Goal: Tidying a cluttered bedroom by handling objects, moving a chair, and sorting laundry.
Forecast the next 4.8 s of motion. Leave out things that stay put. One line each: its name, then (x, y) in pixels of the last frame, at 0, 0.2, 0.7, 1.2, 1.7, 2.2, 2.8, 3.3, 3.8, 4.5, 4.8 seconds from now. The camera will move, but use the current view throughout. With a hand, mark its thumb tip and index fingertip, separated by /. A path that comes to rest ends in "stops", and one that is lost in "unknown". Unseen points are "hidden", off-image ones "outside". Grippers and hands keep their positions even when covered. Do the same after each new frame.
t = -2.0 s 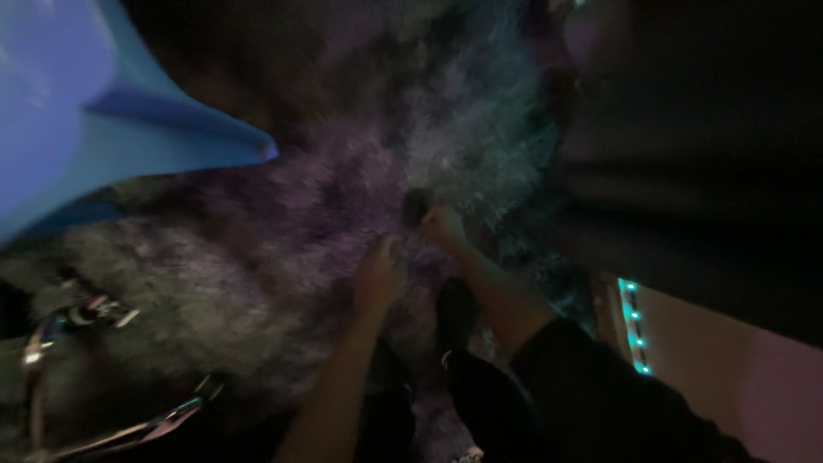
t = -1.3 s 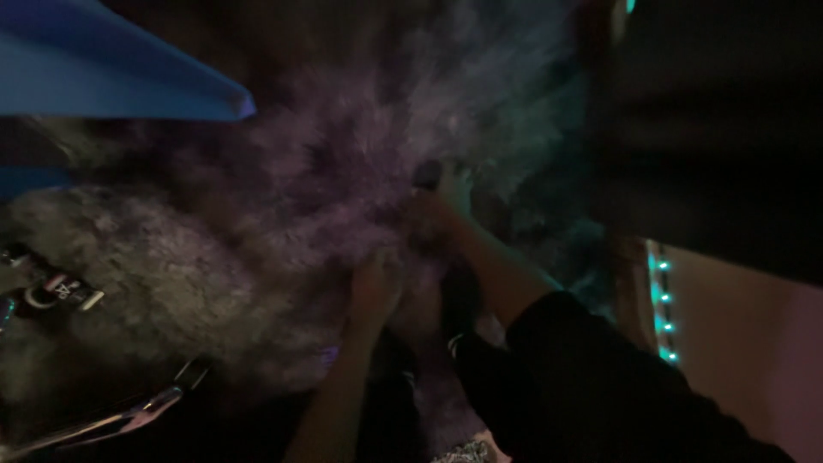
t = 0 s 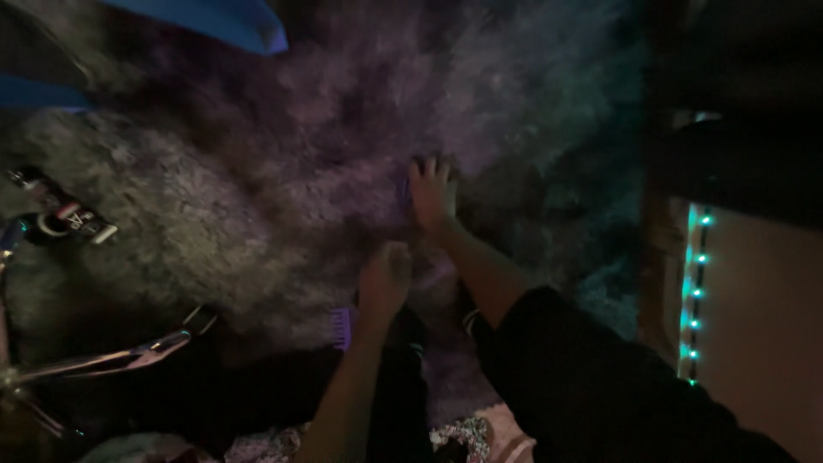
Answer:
small grey folding phone stand: (409, 189) (410, 189) outside hidden hidden hidden hidden hidden hidden hidden hidden
blue plastic chair: (193, 19) (193, 19) (193, 19) (193, 19) (193, 19) (193, 19) (193, 19) (193, 19) (193, 19) outside outside
left hand: (406, 253)/(401, 247) (408, 260)/(404, 252) outside/(504, 277) unknown
right hand: (421, 197)/(417, 162) (407, 206)/(418, 160) (504, 455)/(498, 337) unknown

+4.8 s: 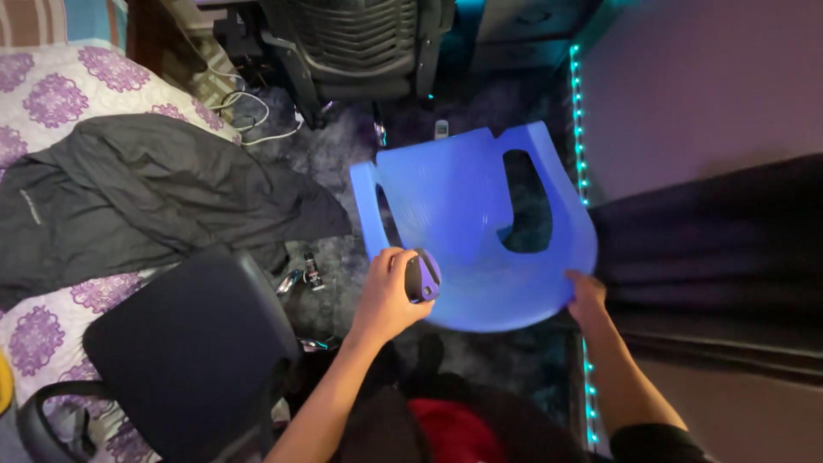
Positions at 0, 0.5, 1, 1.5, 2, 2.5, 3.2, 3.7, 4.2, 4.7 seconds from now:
small grey folding phone stand: (422, 277) (413, 264) (292, 218) (163, 157) (155, 26) outside outside outside outside outside
blue plastic chair: (465, 234) (412, 115) stops
left hand: (430, 299)/(413, 253) (422, 289)/(405, 241) (284, 237)/(256, 192) (143, 169)/(83, 124) (141, 11)/outside outside outside outside outside outside
right hand: (566, 270)/(569, 267) (471, 236)/(466, 234) (290, 177)/(272, 208) (163, 110)/(142, 151) (180, 7)/(156, 40) outside outside outside outside outside

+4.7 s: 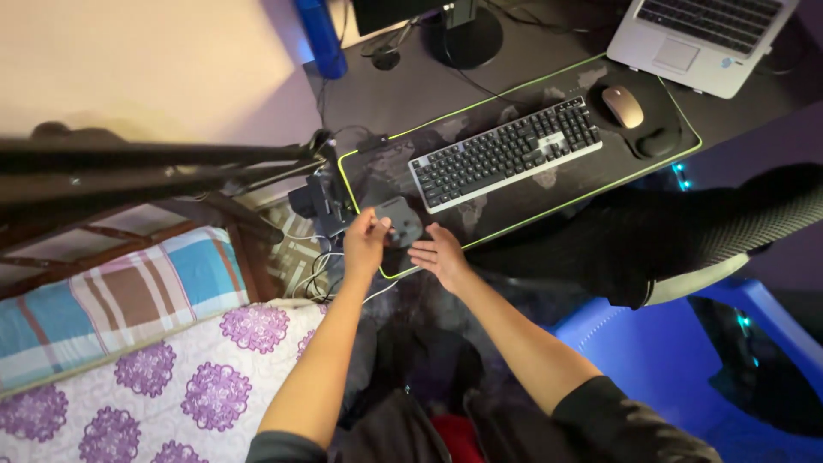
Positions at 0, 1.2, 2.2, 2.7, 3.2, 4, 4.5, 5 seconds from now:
small grey folding phone stand: (397, 223) (392, 199) (397, 201) stops
left hand: (390, 220)/(388, 215) (386, 210)/(387, 205) (384, 202)/(386, 202) (378, 230)/(372, 222) (445, 371)/(444, 367) (352, 437)/(342, 439) (365, 451)/(355, 461) outside
right hand: (438, 223)/(428, 227) (404, 199)/(399, 195) (400, 236)/(400, 212) (403, 252)/(403, 229) (448, 374)/(439, 380) (419, 415)/(417, 420) (395, 447)/(378, 423) outside

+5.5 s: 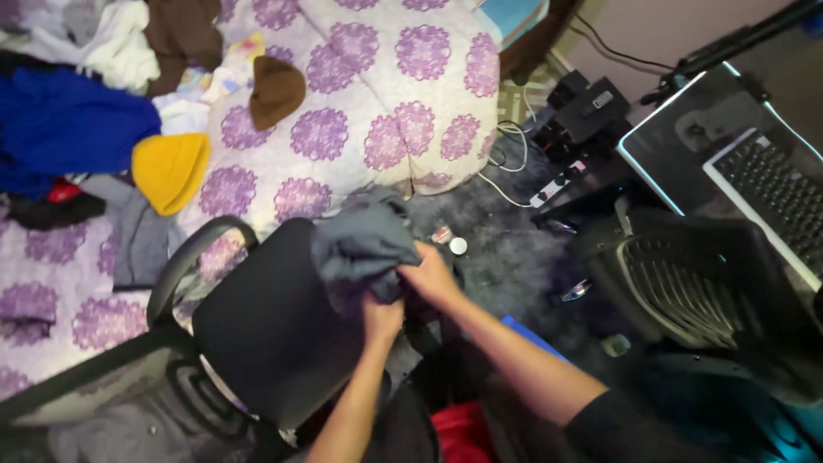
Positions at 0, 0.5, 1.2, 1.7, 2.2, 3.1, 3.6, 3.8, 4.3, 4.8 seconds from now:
dark grey jacket: (364, 251) (375, 328) (390, 345) (393, 343) (334, 360) outside outside outside outside outside
left hand: (403, 290)/(385, 272) (337, 275)/(368, 277) (402, 371)/(386, 327) (328, 317)/(341, 290) (229, 408)/(249, 388) outside outside outside outside outside
right hand: (397, 267)/(389, 250) (371, 350)/(372, 275) (373, 304)/(368, 306) (392, 350)/(371, 273) (309, 350)/(303, 314) outside outside outside outside outside

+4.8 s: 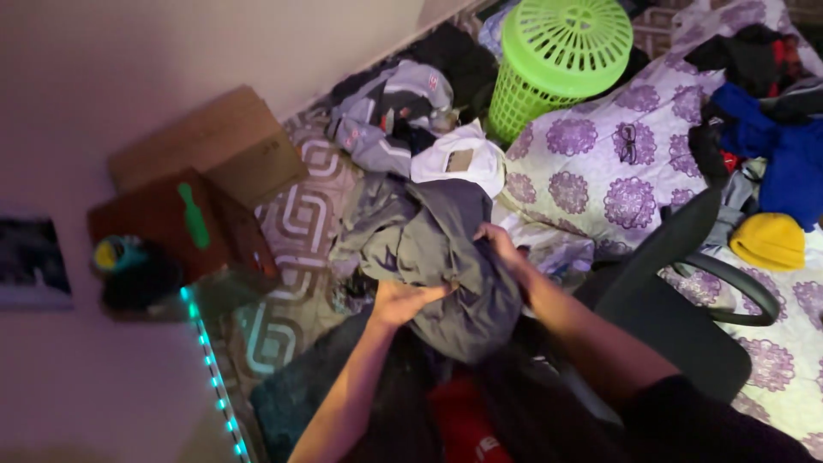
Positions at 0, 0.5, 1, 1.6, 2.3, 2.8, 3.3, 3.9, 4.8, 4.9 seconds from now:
dark grey jacket: (431, 264) (402, 145) (475, 76) (497, 12) outside (537, 19) (560, 26) (565, 16) (573, 21) (585, 2)
green laundry basket lid: (567, 41) (567, 41) (567, 41) (567, 41) (567, 41) (567, 41) (567, 41) (558, 43) outside outside
left hand: (446, 288)/(433, 248) (409, 159)/(408, 167) (477, 52)/(473, 28) outside outside outside outside (556, 21)/(562, 15) outside outside
right hand: (480, 233)/(471, 237) (474, 126)/(456, 129) (516, 82)/(508, 80) (534, 18)/(549, 18) outside (549, 35)/(543, 52) (580, 25)/(585, 48) (581, 19)/(576, 40) (583, 25)/(570, 39) (588, 2)/(586, 24)

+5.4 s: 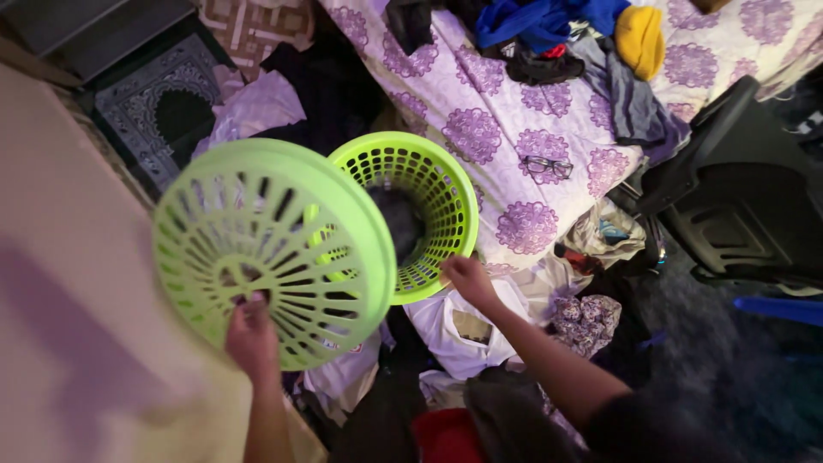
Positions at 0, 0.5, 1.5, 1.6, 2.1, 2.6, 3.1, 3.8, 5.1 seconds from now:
green laundry basket lid: (270, 257) (392, 221) (381, 205) stops
purple floral garment: (583, 323) (583, 323) (583, 323) (583, 323) (583, 323) (595, 325) (604, 325) (683, 356) (666, 366)
left hand: (258, 297)/(257, 307) (397, 235)/(386, 235) (495, 327)/(497, 325) (522, 355)/(523, 356) (629, 363)/(626, 366) (587, 353)/(585, 354) (585, 351)/(584, 343) (662, 339)/(660, 338) (727, 372)/(726, 285)
right hand: (446, 267)/(443, 265) (491, 286)/(483, 284) (536, 330)/(527, 326) (555, 337)/(546, 333) (633, 363)/(629, 358) (584, 334)/(583, 333) (585, 333)/(582, 331) (701, 380)/(708, 338) (669, 316)/(645, 312)

